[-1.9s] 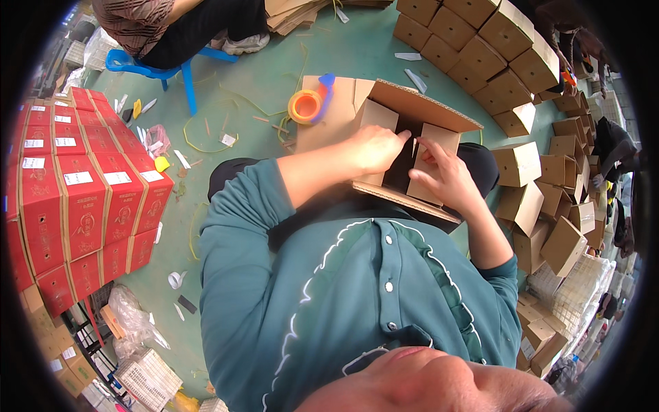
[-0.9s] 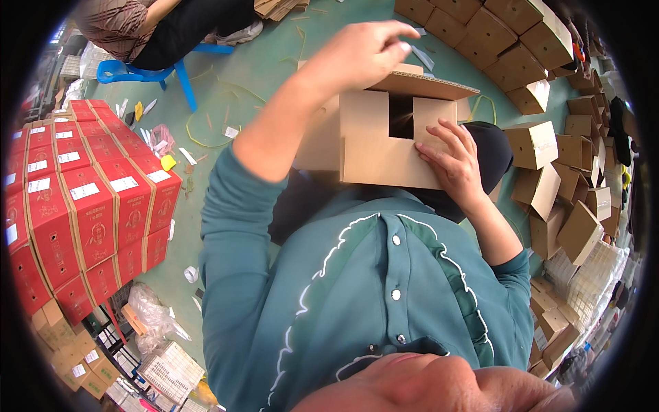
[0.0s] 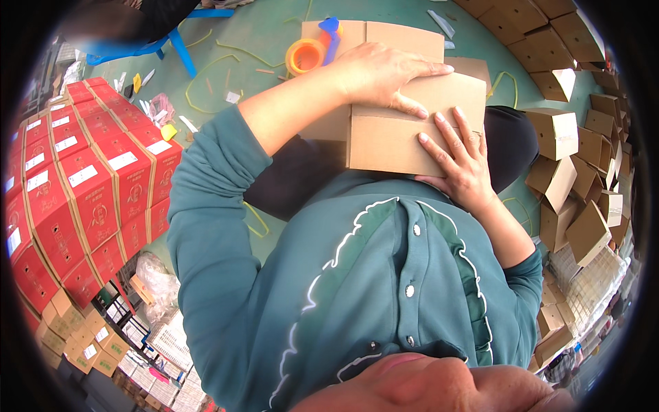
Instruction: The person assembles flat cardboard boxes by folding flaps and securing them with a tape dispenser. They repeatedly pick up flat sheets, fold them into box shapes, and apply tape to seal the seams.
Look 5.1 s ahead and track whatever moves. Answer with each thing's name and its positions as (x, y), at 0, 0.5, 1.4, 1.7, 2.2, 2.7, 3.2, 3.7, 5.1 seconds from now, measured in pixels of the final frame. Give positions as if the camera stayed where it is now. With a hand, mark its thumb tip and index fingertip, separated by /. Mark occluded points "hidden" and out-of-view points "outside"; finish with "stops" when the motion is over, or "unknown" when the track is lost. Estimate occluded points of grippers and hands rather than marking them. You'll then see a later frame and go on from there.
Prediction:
brown cardboard box: (414, 119) (407, 120) (406, 116) (402, 111) (393, 108) (396, 109) (402, 120) stops
blue and orange tape dispenser: (312, 51) (312, 51) (312, 51) (314, 46) (297, 12) (422, 114) (415, 121) (430, 126) (447, 142)
left hand: (423, 118)/(447, 70) (410, 107)/(428, 65) (395, 79)/(400, 35) (323, 63)/(307, 41) (277, 16)/(286, 5) (374, 78)/(388, 80) (374, 91)/(386, 86) (396, 96)/(407, 81) (412, 121)/(427, 106)
right hand: (422, 178)/(421, 137) (421, 180)/(409, 134) (423, 173)/(415, 128) (420, 172)/(411, 125) (418, 173)/(409, 127) (417, 163)/(415, 131) (483, 115)/(448, 125) (459, 112)/(446, 124) (485, 114)/(481, 122)

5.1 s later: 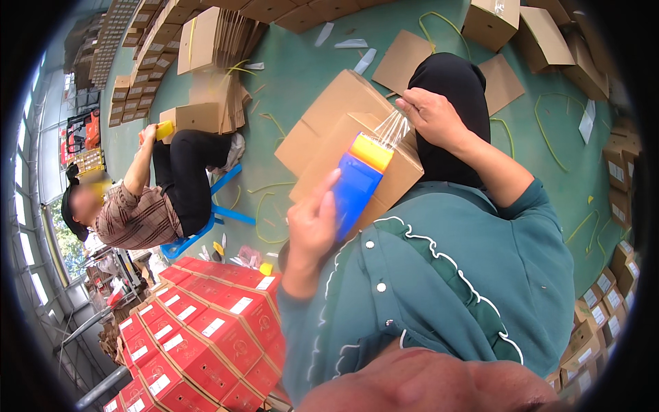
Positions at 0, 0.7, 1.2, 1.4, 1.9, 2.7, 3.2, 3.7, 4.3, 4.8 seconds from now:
right hand: (399, 104)/(409, 109) (382, 127)/(384, 124) (362, 103)/(360, 113) (364, 104)/(363, 110) (367, 106)/(363, 110) stops

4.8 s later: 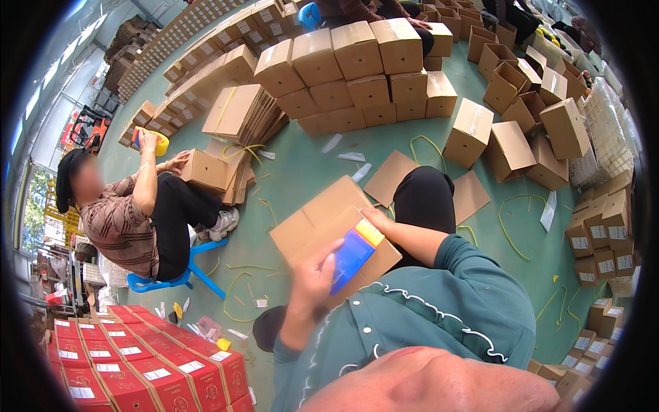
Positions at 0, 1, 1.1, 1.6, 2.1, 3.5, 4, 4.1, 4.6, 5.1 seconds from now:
brown cardboard box: (343, 253) (344, 254) (344, 255) (337, 251) (325, 264) (320, 258) (333, 247) (343, 246) (335, 251) (344, 242)
blue and orange tape dispenser: (354, 250) (355, 251) (354, 252) (353, 252) (340, 259) (270, 304) (291, 286) (287, 284) (291, 230) (295, 234)
left hand: (332, 256)/(339, 242) (332, 258)/(340, 245) (330, 258)/(338, 244) (340, 252)/(348, 236) (343, 263)/(345, 245) (264, 312)/(264, 295) (293, 283)/(293, 273) (294, 276)/(294, 270) (296, 238)/(288, 227) (279, 242)/(273, 231)
right hand: (359, 210)/(354, 211) (359, 211)/(356, 213) (359, 211)/(356, 213) (319, 189)/(311, 185) (307, 280)/(309, 279) (323, 267)/(309, 262) (321, 294)/(322, 274) (326, 301)/(328, 279) (321, 314)/(315, 303) (313, 313)/(309, 300)

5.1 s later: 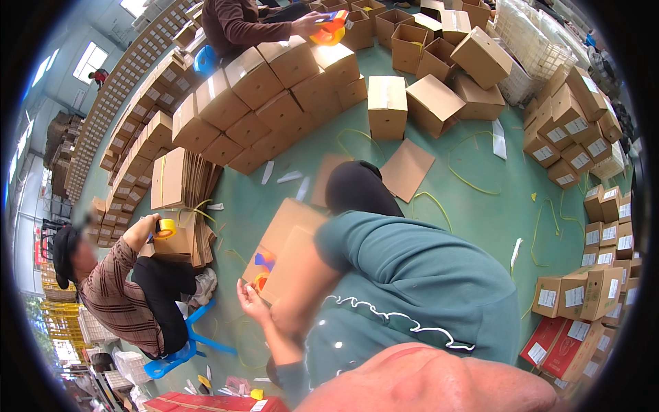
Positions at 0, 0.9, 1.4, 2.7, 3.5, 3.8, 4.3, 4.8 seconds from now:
brown cardboard box: (297, 264) (298, 265) (292, 272) (307, 272) (317, 232) (353, 12) hidden hidden
left hand: (249, 286)/(240, 279) (271, 289)/(245, 280) (269, 290)/(248, 279) (290, 293)/(293, 282) (323, 285)/(332, 279) (342, 287)/(348, 281) (305, 283)/(296, 276) outside
right hand: (306, 336)/(297, 326) (347, 272)/(313, 255) (326, 313)/(285, 305) (307, 222)/(308, 236) (337, 168)/(327, 178) (433, 21)/(405, 17) (297, 159)/(293, 165) (313, 227)/(320, 213)

